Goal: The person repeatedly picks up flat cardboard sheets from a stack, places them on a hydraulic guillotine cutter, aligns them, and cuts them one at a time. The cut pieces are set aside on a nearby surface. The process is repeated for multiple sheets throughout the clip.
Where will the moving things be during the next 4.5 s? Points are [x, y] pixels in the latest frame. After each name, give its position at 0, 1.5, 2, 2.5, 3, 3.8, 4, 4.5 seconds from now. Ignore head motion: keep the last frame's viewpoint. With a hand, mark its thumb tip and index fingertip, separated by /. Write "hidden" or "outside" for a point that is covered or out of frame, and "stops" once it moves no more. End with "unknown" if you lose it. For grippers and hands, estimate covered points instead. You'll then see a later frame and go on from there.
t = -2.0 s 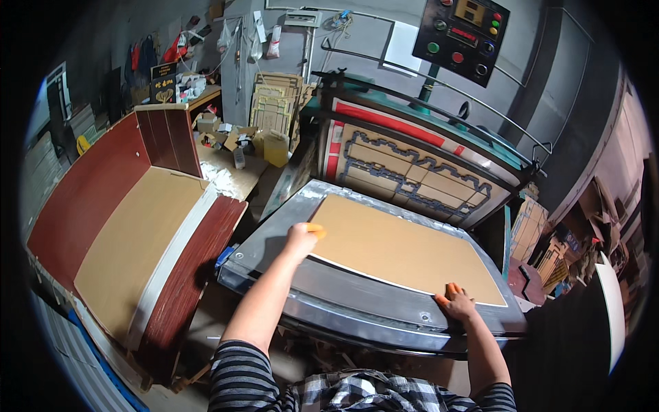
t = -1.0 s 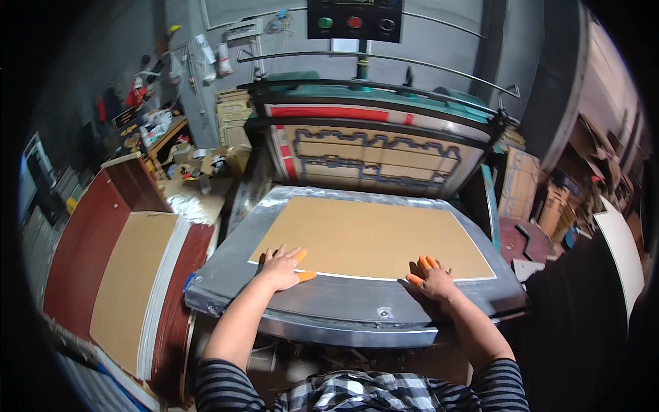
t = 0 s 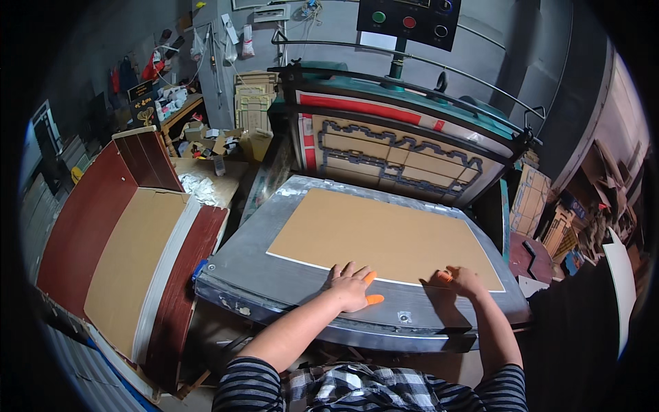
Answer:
brown cardboard sheet: [383, 239] [408, 229] [408, 229] [408, 229] [408, 229] [408, 229] [398, 249] [373, 293]
left hand: [377, 298]/[368, 271] [374, 301]/[366, 274] [382, 266]/[377, 254] [416, 207]/[415, 199] [409, 239]/[408, 231] [346, 218]/[338, 185] [319, 271]/[303, 240] [289, 320]/[292, 300]
right hand: [437, 273]/[446, 267] [436, 73]/[436, 56] [479, 190]/[481, 165] [506, 321]/[515, 306] [488, 301]/[495, 284] [505, 301]/[518, 284] [462, 294]/[472, 273] [465, 347]/[466, 325]

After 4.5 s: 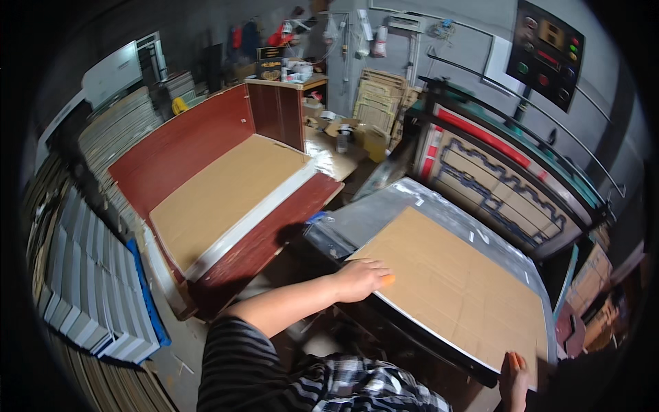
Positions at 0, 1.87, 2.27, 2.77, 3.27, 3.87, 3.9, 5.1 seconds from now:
brown cardboard sheet: [458, 290] [235, 190] stops
brown cardboard sheet: hidden hidden hidden [619, 270] [481, 254] [475, 255] [475, 256] [471, 260]

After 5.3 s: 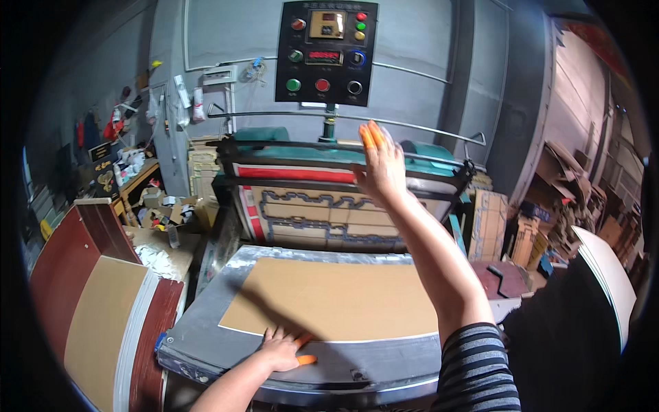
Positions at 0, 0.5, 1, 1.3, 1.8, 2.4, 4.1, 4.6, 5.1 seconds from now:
brown cardboard sheet: [340, 299] [340, 299] hidden hidden hidden hidden [86, 341] [104, 329] [104, 329]
left hand: [316, 361]/[307, 334] [323, 361]/[313, 334] [309, 227]/[304, 212] [365, 291]/[367, 278] [335, 298]/[334, 285] [299, 251]/[291, 221] [93, 385]/[89, 379] [107, 366]/[103, 360] [121, 330]/[112, 316]
right hand: [356, 169]/[363, 136] [361, 108]/[358, 84] [468, 312]/[468, 289] [479, 336]/[484, 316] [463, 316]/[469, 296] [487, 345]/[498, 328] [153, 403]/[136, 384] [590, 324]/[623, 287] unknown

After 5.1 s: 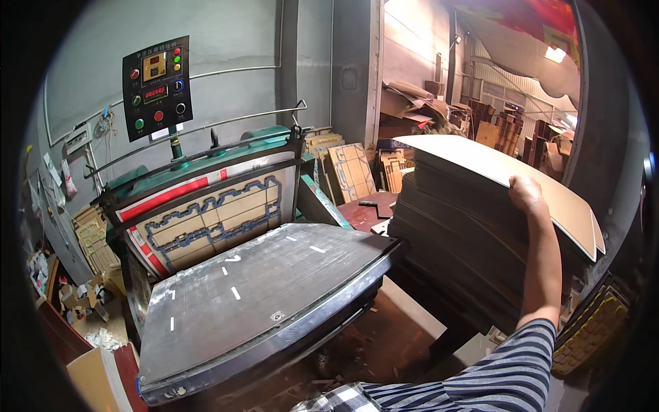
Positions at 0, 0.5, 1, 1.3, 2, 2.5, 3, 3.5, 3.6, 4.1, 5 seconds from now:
brown cardboard sheet: [505, 173] [258, 205] [244, 285] [237, 281] [248, 277] [241, 277] [241, 277] hidden hidden hidden [248, 264]
left hand: [116, 406]/[103, 398] [191, 324]/[159, 304] [219, 336]/[204, 324] [212, 333]/[196, 323] [265, 318]/[248, 306] [267, 318]/[249, 308] [270, 312]/[252, 303] [219, 216]/[213, 208] [234, 233]/[231, 226] [222, 239]/[219, 232] [209, 298]/[187, 276]
right hand: [514, 181]/[515, 184] [370, 228]/[357, 212] [301, 285]/[295, 282] [292, 282]/[283, 276] [281, 286]/[278, 279] [192, 140]/[188, 119] [201, 136]/[194, 115] [355, 232]/[352, 215] [364, 234]/[361, 219] [373, 248]/[372, 237] [379, 270]/[378, 259]

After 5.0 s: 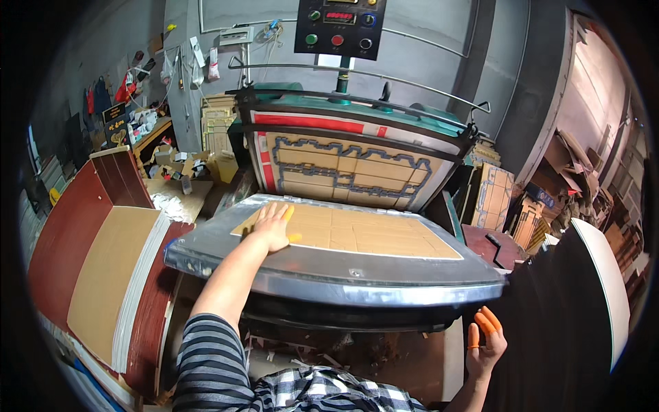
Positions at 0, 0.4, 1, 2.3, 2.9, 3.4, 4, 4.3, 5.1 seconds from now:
brown cardboard sheet: [355, 231] [327, 283] [95, 263] hidden hidden hidden hidden hidden hidden
brown cardboard sheet: [605, 273] [605, 273] hidden [620, 322] hidden [385, 232] [339, 241] [339, 238] [350, 239]
left hand: [296, 238]/[288, 207] [269, 341]/[266, 304] [51, 292]/[57, 274] [137, 280]/[125, 267] [183, 227]/[182, 209] [265, 270]/[263, 243] [274, 270]/[262, 256] [267, 269]/[254, 251] [331, 288]/[321, 265]
right hand: [471, 325]/[479, 316] [373, 347]/[388, 303] [191, 280]/[165, 257] [594, 319]/[616, 308] unknown

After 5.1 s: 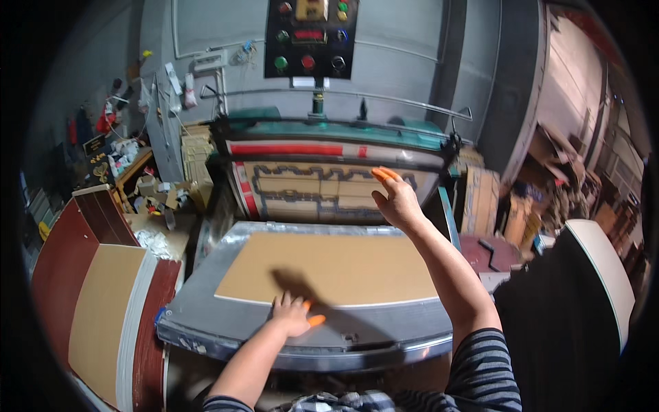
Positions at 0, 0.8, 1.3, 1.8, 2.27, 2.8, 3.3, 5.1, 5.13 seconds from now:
brown cardboard sheet: [335, 268] [324, 271] hidden hidden hidden [328, 263] [302, 318] [98, 324] [101, 323]
left hand: [322, 320]/[309, 297] [328, 318]/[314, 297] [336, 192]/[331, 181] [360, 305]/[361, 293] [319, 236]/[317, 221] [261, 272]/[247, 246] [240, 376]/[239, 355] [126, 398]/[118, 384] [126, 397]/[118, 382]
right hand: [374, 196]/[372, 175] [342, 87]/[338, 62] [470, 312]/[472, 296] [451, 321]/[454, 309] [453, 330]/[460, 316] [453, 348]/[457, 339] [365, 375]/[366, 337] [283, 408]/[276, 398] [293, 405]/[286, 393]

